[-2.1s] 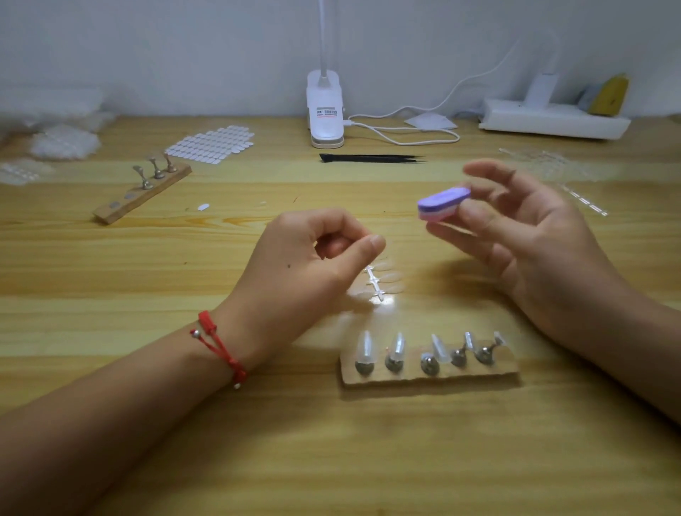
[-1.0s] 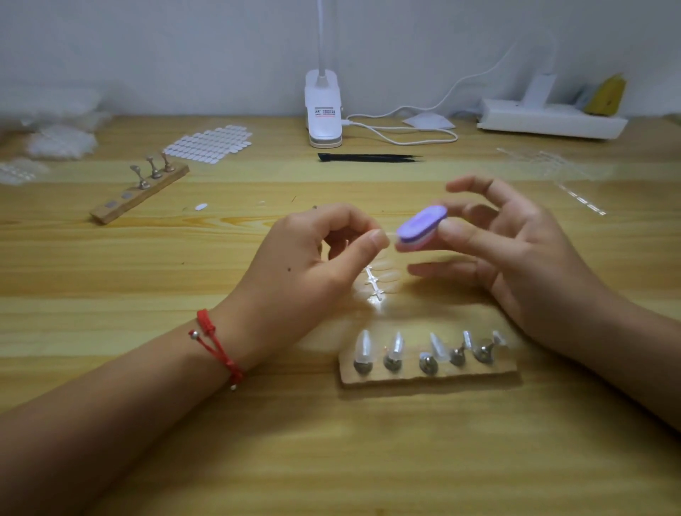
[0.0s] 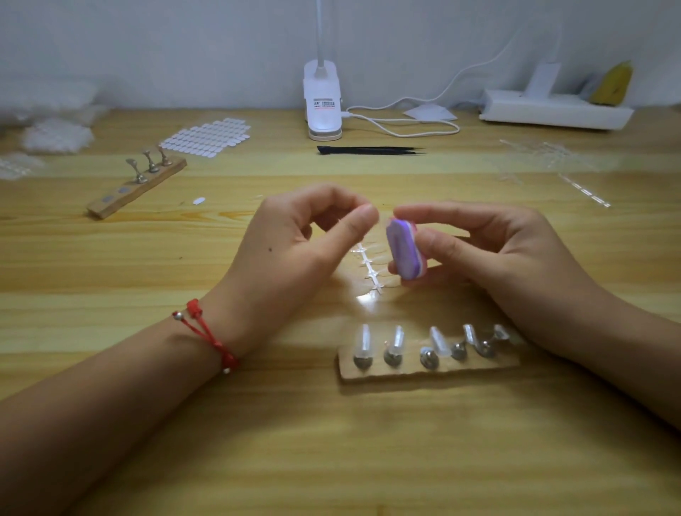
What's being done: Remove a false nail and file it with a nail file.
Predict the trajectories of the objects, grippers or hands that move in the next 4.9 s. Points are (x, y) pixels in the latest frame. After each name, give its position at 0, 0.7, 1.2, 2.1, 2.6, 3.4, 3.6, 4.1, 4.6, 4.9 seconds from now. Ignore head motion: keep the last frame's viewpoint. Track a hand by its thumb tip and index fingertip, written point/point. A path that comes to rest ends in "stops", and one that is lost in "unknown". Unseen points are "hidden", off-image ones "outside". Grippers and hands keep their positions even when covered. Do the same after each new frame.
purple oval nail buffer: (405, 249) (409, 244) (412, 237) (397, 240) (392, 256) (415, 224) (384, 283) (394, 260) (403, 251) (409, 240)
clear false nail: (381, 214) (401, 236) (403, 232) (382, 233) (385, 235) (388, 220) (388, 221) (390, 223) (384, 214) (393, 226)
left hand: (383, 214)/(382, 226) (395, 232)/(396, 243) (402, 234)/(400, 240) (378, 230)/(379, 241) (378, 229)/(378, 242) (389, 221)/(385, 232) (370, 198)/(369, 207) (386, 220)/(387, 231) (377, 209)/(376, 224) (391, 222)/(385, 240)
right hand: (423, 238)/(397, 209) (424, 240)/(398, 209) (428, 250)/(419, 183) (420, 243)/(415, 190) (416, 251)/(417, 200) (435, 222)/(449, 186) (399, 274)/(414, 233) (410, 259)/(427, 228) (422, 245)/(440, 212) (422, 231)/(460, 213)

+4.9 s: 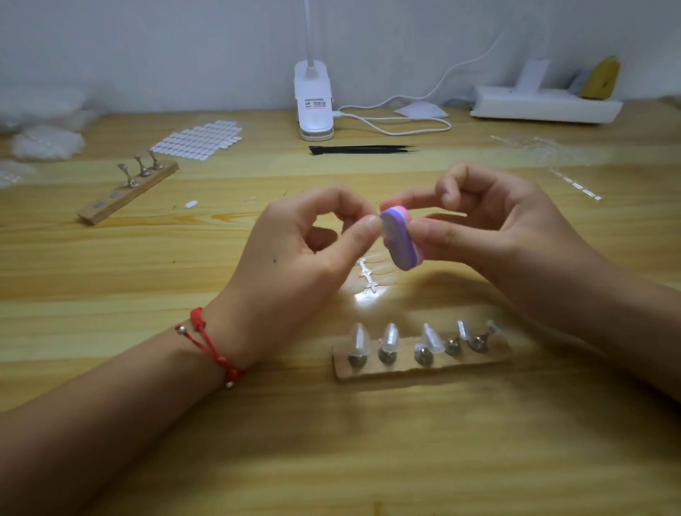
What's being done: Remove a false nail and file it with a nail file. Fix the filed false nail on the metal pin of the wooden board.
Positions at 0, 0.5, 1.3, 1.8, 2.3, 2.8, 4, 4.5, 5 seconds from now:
purple oval nail buffer: (400, 237) (392, 245) (398, 246) (437, 206) (459, 231) hidden (479, 236) (477, 239) (505, 202)
clear false nail: (384, 223) (381, 212) (380, 218) (395, 236) (399, 221) (401, 239) (460, 329) stops
left hand: (382, 219)/(376, 238) (377, 208)/(373, 220) (376, 216)/(374, 231) (397, 236)/(393, 251) (397, 228)/(393, 243) (411, 252)/(412, 223) (500, 352)/(493, 325) (502, 356)/(489, 325) (335, 173)/(346, 171)
right hand: (413, 228)/(449, 209) (412, 239)/(448, 221) (420, 229)/(466, 222) (444, 194)/(441, 179) (407, 224)/(389, 232) (410, 234)/(400, 257) (436, 202)/(420, 191) (436, 207)/(417, 200) (438, 217)/(434, 223)

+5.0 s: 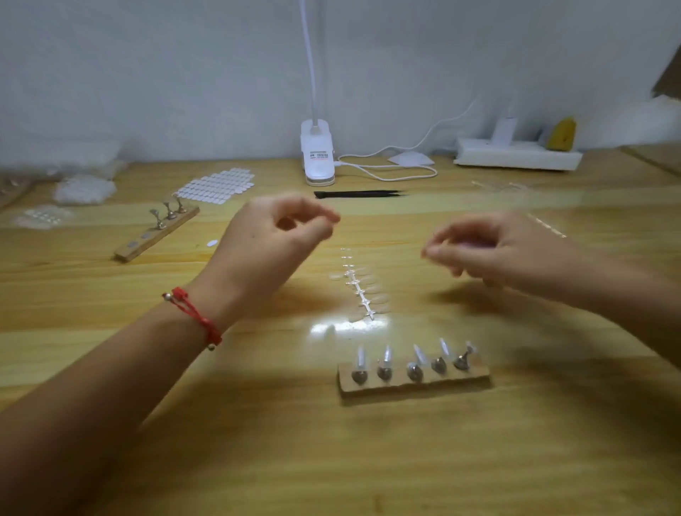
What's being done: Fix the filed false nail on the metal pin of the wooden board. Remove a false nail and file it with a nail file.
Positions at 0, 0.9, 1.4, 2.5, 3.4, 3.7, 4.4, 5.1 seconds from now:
purple oval nail buffer: (476, 245) (431, 264) (419, 280) hidden (389, 249) (410, 223) (398, 259) (411, 270)
clear false nail: hidden hidden hidden hidden hidden hidden (353, 226) (357, 243)
clear plastic strip of false nails: (361, 294) (361, 294) (376, 309) (386, 254) (342, 253) (347, 223) (323, 205) (382, 213)
clear plastic strip of false nails: (347, 259) (365, 238) (348, 261) stops
left hand: (339, 222)/(348, 220) (359, 260)/(357, 257) (336, 258)/(329, 226) (362, 241)/(374, 269) (305, 218)/(322, 235) (307, 214)/(322, 233) (360, 232)/(373, 234) (360, 244)/(362, 254)
right hand: (423, 257)/(420, 261) (375, 272)/(377, 272) (375, 345)/(359, 288) (400, 273)/(411, 269) (349, 265)/(351, 258) (369, 218)/(367, 217) (362, 227)/(352, 225) (362, 263)/(370, 265)

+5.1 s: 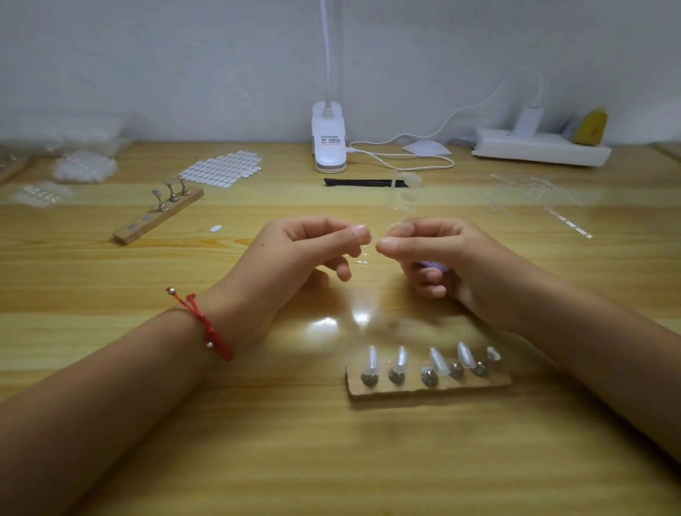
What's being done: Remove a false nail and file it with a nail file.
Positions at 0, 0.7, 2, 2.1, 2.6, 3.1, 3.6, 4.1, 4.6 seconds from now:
purple oval nail buffer: (431, 266) (435, 259) (433, 261) (429, 259) (416, 267) (417, 264) (420, 258) (417, 262) (415, 264)
clear false nail: (372, 234) (371, 239) (400, 251) (401, 251) (402, 257) (395, 247) (403, 272) stops
clear plastic strip of false nails: (402, 202) (396, 207) (350, 262) stops
left hand: (377, 235)/(377, 247) (376, 232)/(361, 244) (397, 247)/(387, 260) (397, 249)/(387, 261) (401, 253)/(401, 262) (392, 250)/(392, 259) (402, 266)/(398, 275) stops
right hand: (378, 256)/(385, 259) (375, 257)/(393, 264) (443, 269)/(398, 242) (439, 268)/(406, 235) (432, 286)/(401, 239) (433, 279)/(401, 239) (435, 273)/(405, 236) (430, 278)/(402, 240) (431, 277)/(400, 239)

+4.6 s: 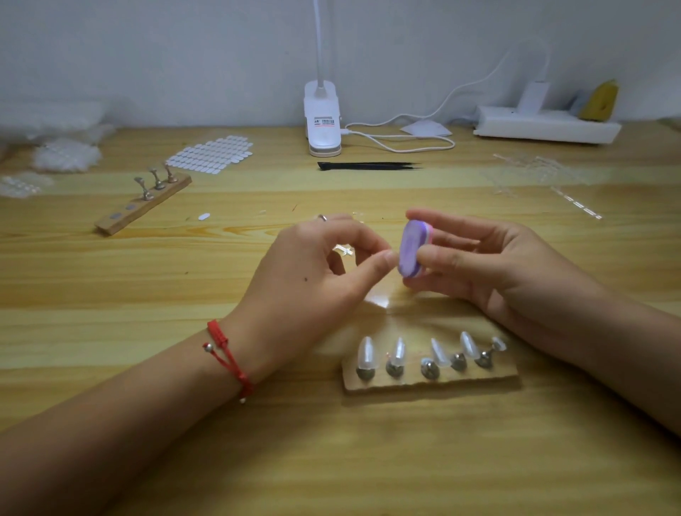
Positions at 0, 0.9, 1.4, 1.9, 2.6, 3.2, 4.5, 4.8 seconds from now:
clear false nail: (400, 257) (402, 251) (400, 257) (385, 227) (386, 231) (403, 248) (391, 245) (395, 242)
left hand: (398, 254)/(395, 265) (397, 251)/(394, 262) (401, 254)/(392, 265) (383, 227)/(380, 240) (383, 226)/(379, 237) (408, 245)/(398, 253) (394, 244)/(381, 257) (399, 240)/(385, 254)
right hand: (431, 263)/(397, 222) (431, 258)/(401, 216) (431, 266)/(409, 228) (429, 263)/(394, 232) (427, 263)/(395, 231) (425, 249)/(390, 228) (427, 260)/(397, 231) (429, 256)/(398, 229)

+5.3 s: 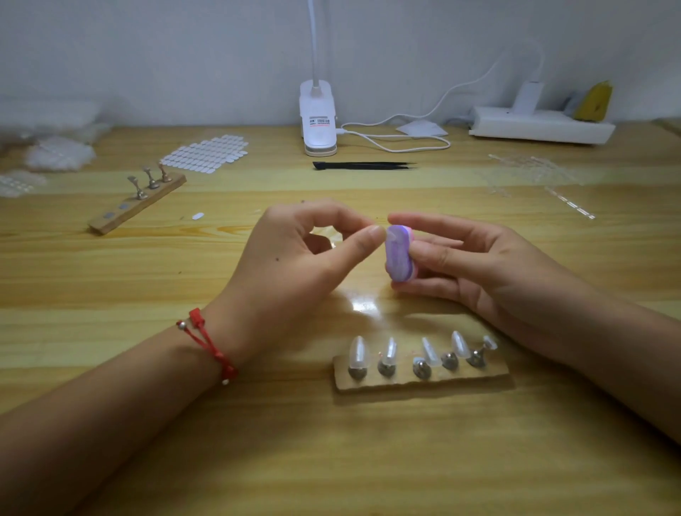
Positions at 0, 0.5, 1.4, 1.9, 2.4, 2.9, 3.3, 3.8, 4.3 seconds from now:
purple oval nail buffer: (400, 253) (401, 248) (405, 241) (416, 227) (411, 230) (418, 222) (402, 240) stops
clear false nail: (389, 233) (395, 254) (394, 247) (394, 250) (391, 243) (392, 248) (389, 234) (394, 271) (391, 245)
left hand: (386, 233)/(385, 245) (394, 254)/(390, 266) (393, 247)/(391, 259) (393, 244)/(390, 258) (389, 241)/(383, 256) (395, 245)/(382, 258) (391, 234)/(378, 250) (400, 275)/(387, 283) (395, 244)/(380, 259)
right hand: (418, 253)/(385, 224) (422, 250)/(396, 222) (425, 244)/(403, 219) (431, 235)/(413, 209) (430, 237)/(416, 210) (437, 231)/(421, 204) (427, 245)/(409, 215) (428, 239)/(409, 212) (423, 244)/(396, 219)

